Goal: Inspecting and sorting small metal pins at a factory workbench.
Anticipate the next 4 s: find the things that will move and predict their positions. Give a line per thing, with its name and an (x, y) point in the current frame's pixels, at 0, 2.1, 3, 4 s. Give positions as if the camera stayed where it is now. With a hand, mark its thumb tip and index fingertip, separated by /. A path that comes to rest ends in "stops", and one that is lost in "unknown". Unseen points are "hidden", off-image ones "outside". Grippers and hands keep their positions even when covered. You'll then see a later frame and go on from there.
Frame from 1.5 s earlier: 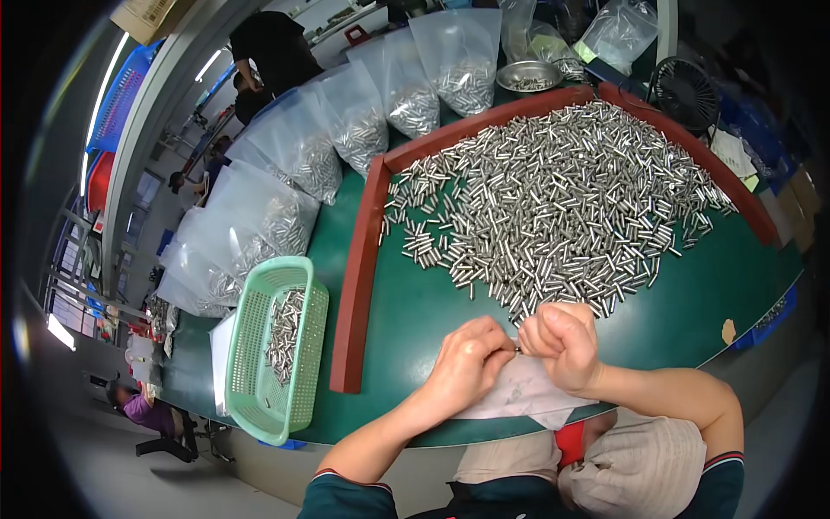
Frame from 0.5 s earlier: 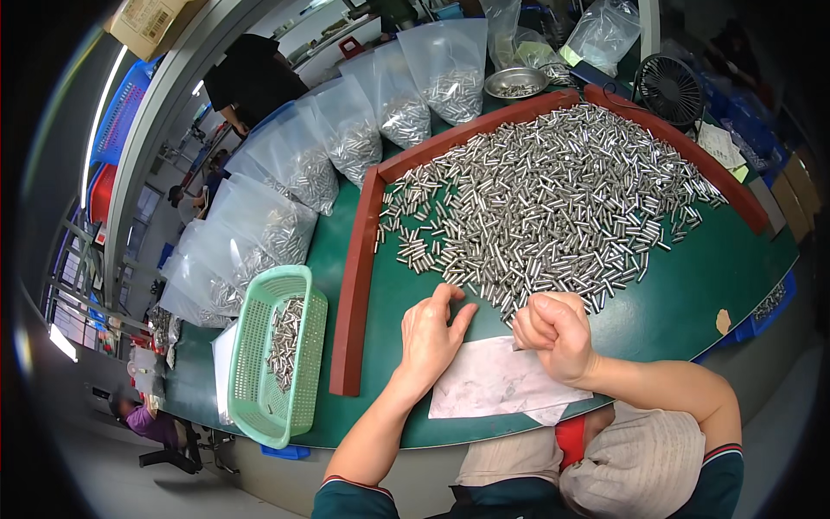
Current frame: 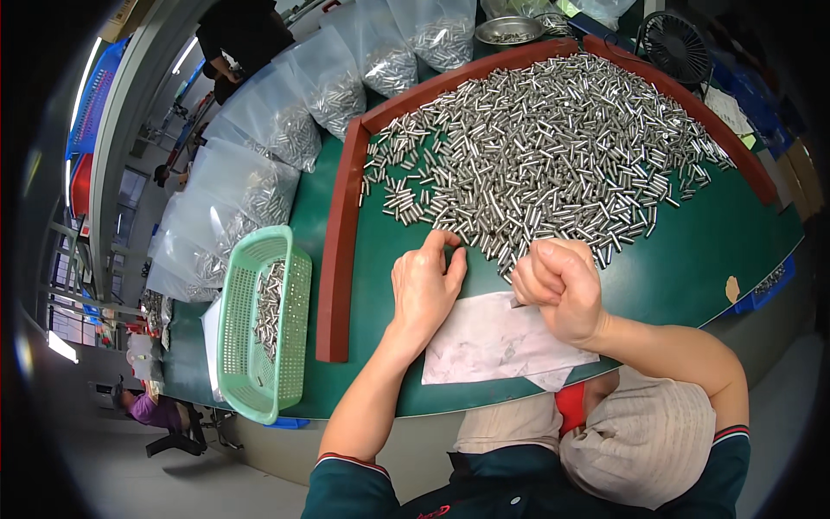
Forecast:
small metal pin: hidden (488, 278) (496, 304) (448, 266)
left hand: (454, 253)/(448, 250) (490, 285)/(480, 273) (490, 310)/(483, 305) (440, 262)/(452, 260)

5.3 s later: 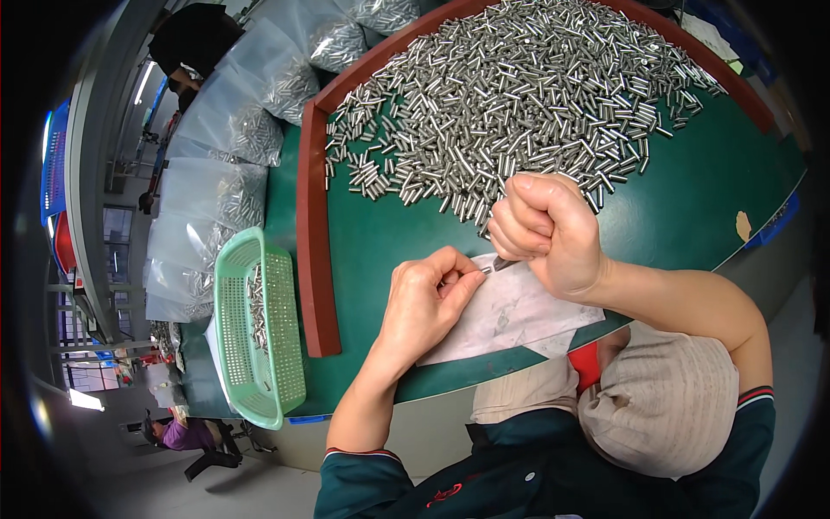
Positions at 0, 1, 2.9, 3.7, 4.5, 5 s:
small metal pin: hidden hidden (438, 217) (435, 228) (484, 267) (483, 268)
left hand: (472, 277)/(464, 278) (475, 278)/(463, 280) (430, 226)/(425, 219) (431, 232)/(413, 235) (474, 273)/(461, 273) (474, 275)/(461, 275)
right hand: (517, 178)/(551, 229) (500, 217)/(530, 262) (503, 190)/(541, 235) unknown

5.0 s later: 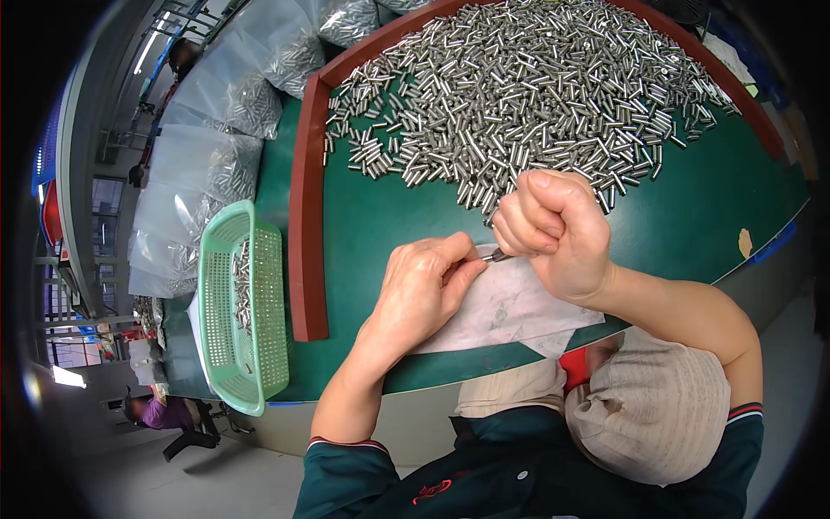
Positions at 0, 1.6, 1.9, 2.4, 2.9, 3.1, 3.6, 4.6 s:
handful of metal pins: hidden (398, 218) (442, 211) (444, 228) (422, 229) (420, 229) (397, 226) (477, 284)
left hand: (476, 265)/(463, 264) (430, 200)/(427, 214) (463, 205)/(446, 202) (451, 226)/(445, 221) (451, 223)/(451, 221) (448, 218)/(445, 216) (421, 214)/(423, 209) (464, 298)/(463, 271)

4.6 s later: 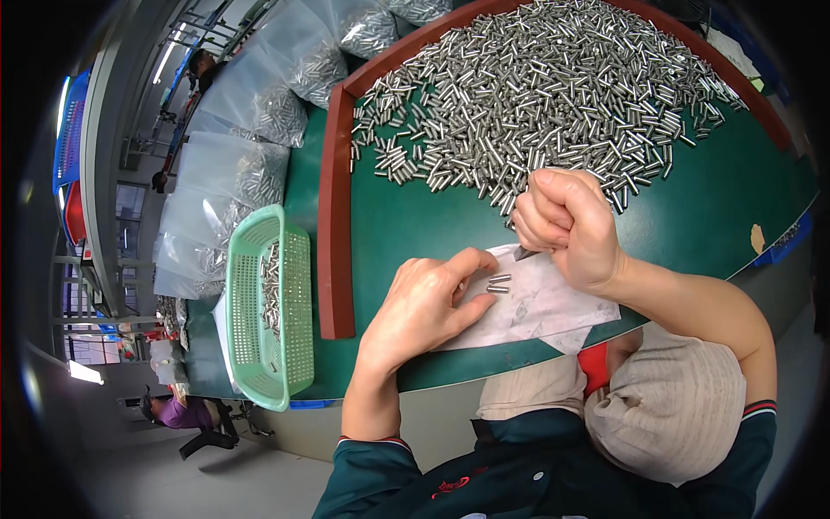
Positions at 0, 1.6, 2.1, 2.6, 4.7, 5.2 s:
handful of metal pins: (498, 284) (437, 237) hidden hidden (447, 219) (448, 231)
left hand: (486, 297)/(484, 272) (429, 216)/(444, 232) (465, 202)/(471, 180) (449, 208)/(439, 207) (464, 215)/(471, 214) (485, 243)/(464, 227)

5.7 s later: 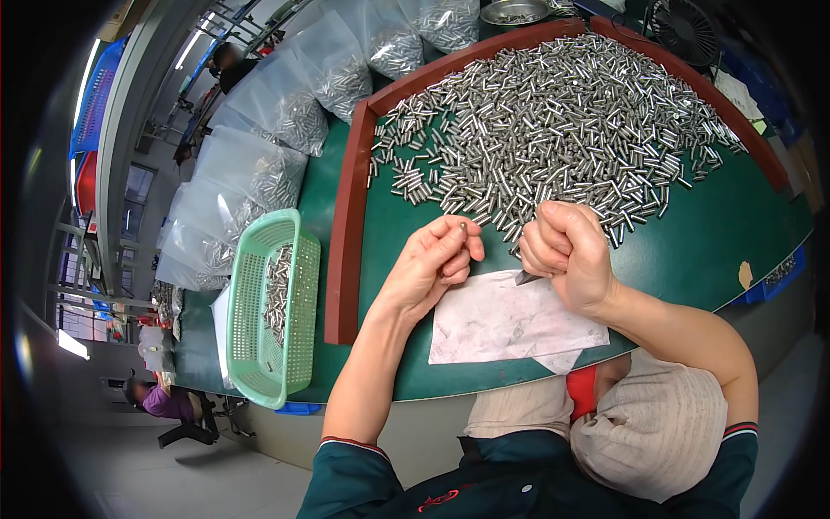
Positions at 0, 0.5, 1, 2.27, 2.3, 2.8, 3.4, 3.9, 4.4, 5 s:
handful of metal pins: (440, 245) (424, 238) (450, 245) (445, 241) (444, 241) (444, 244) hidden hidden hidden hidden
small metal pin: hidden hidden hidden (470, 240) (469, 240) (476, 237) (508, 287) (509, 287) (508, 287) (486, 272)
left hand: (459, 231)/(470, 231) (448, 220)/(452, 226) (468, 231)/(463, 232) (469, 245)/(466, 235) (469, 245)/(466, 235) (471, 243)/(473, 240) (501, 292)/(487, 287) stops

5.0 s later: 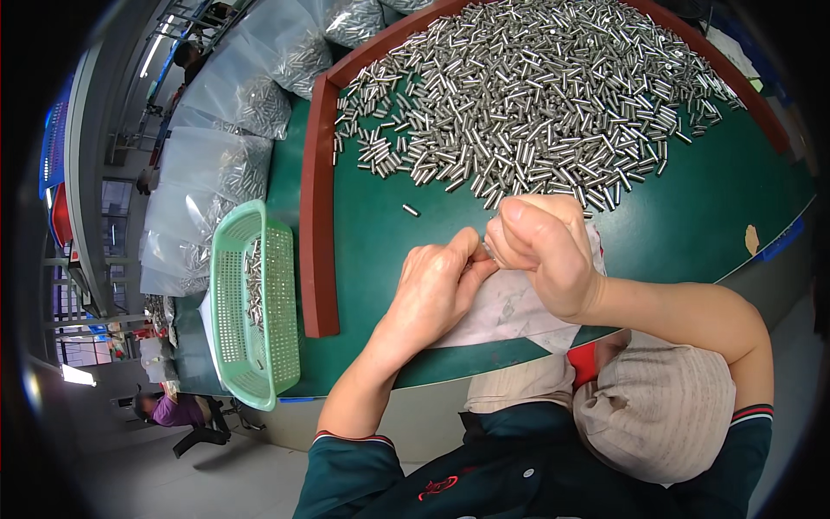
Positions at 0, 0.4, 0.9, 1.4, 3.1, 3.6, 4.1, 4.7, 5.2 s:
handful of metal pins: hidden hidden hidden (365, 226) (422, 236) (422, 236) hidden hidden hidden
small metal pin: (466, 248) (442, 236) (438, 226) hidden hidden hidden hidden hidden hidden
small metal pin: (411, 210) (411, 210) (411, 210) (411, 210) (444, 236) (443, 235) (488, 265) (496, 261) (498, 260)
left hand: (488, 264)/(472, 262) (431, 230)/(438, 228) (424, 212)/(443, 222) (386, 204)/(388, 206) (439, 240)/(439, 231) (432, 235)/(439, 231) (482, 277)/(476, 265) (485, 268)/(475, 266) (487, 269)/(476, 267)
right hand: (510, 215)/(530, 258) (518, 203)/(551, 249) (518, 192)/(552, 240) unknown

